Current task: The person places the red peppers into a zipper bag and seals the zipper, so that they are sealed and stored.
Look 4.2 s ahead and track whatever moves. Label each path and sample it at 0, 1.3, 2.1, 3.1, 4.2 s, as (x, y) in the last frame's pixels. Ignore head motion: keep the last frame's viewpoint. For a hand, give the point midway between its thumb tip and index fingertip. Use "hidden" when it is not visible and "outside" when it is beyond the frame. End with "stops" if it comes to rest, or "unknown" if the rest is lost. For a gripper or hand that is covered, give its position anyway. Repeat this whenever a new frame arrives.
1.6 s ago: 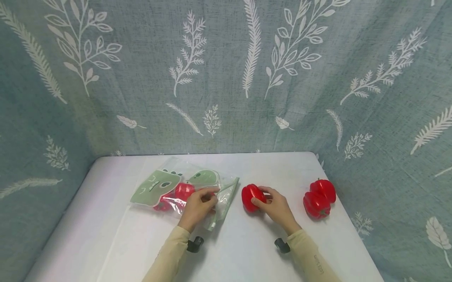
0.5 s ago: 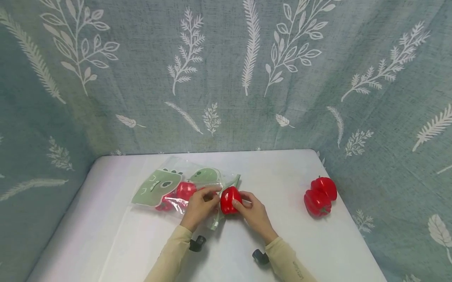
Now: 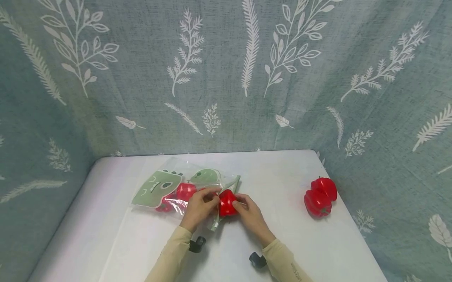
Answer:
red bell pepper: (227, 203) (215, 202) (189, 192) (187, 189) (187, 189)
right hand: (228, 198) (219, 203) (212, 208) (239, 198) (309, 204)

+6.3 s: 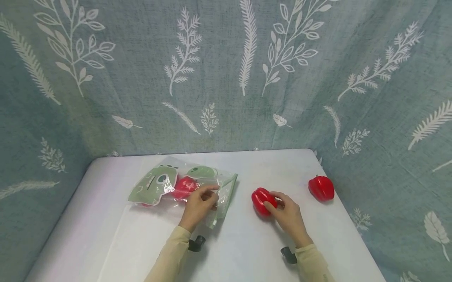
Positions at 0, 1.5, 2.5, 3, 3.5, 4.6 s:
red bell pepper: (263, 201) (226, 199) (216, 202) (186, 199) (179, 201) (178, 200)
right hand: (262, 198) (225, 194) (218, 201) (213, 205) (212, 206) (263, 192)

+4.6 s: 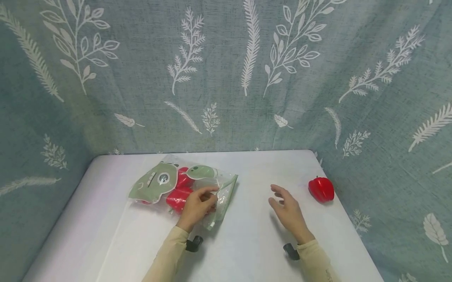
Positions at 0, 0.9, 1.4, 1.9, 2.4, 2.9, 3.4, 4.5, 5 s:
red bell pepper: (321, 190) (320, 188) (319, 189) (316, 191) (307, 192) (292, 195) (276, 196) (248, 201) (239, 201)
right hand: (264, 192) (317, 183) (314, 189) (311, 189) (302, 189) (286, 191) (272, 192) (245, 196) (237, 196)

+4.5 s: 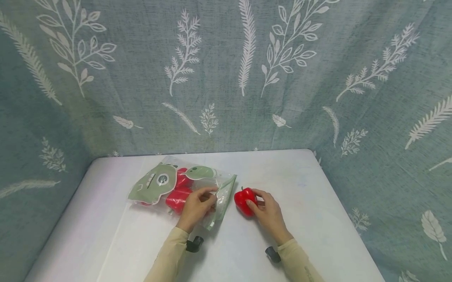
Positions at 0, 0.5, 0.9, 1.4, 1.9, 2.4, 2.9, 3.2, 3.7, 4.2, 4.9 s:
red bell pepper: (246, 201) (237, 201) (231, 202) (225, 202) (220, 204) (214, 205) (206, 202) (206, 202) (207, 200) stops
left hand: (212, 193) (212, 193) (212, 193) (213, 193) (213, 192) (214, 193) (214, 192) (215, 192) (213, 191) (200, 198) (188, 231)
right hand: (244, 196) (235, 196) (231, 196) (226, 200) (223, 203) (217, 204) (214, 204) (214, 205) (216, 203) (222, 200) (241, 193)

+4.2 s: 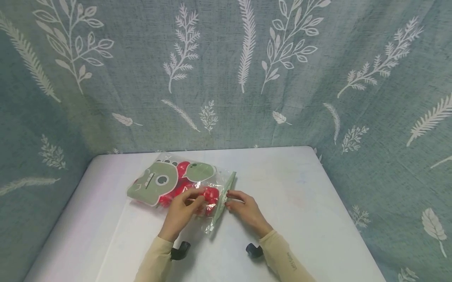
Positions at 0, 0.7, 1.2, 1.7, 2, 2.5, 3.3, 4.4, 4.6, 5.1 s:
left hand: (199, 195) (188, 228) (201, 231) (201, 228) stops
right hand: (222, 198) (241, 191) (242, 195) (237, 201) (232, 206) (214, 226) (205, 228) (206, 221) (206, 220) (209, 215)

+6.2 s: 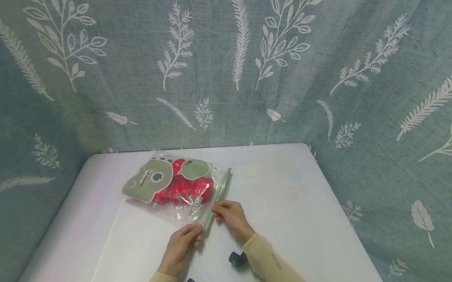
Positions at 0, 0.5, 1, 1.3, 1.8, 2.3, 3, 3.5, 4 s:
right hand: (207, 206) (207, 204) (208, 200) (208, 199) (209, 196) (211, 194) (213, 190) (217, 188) (221, 182)

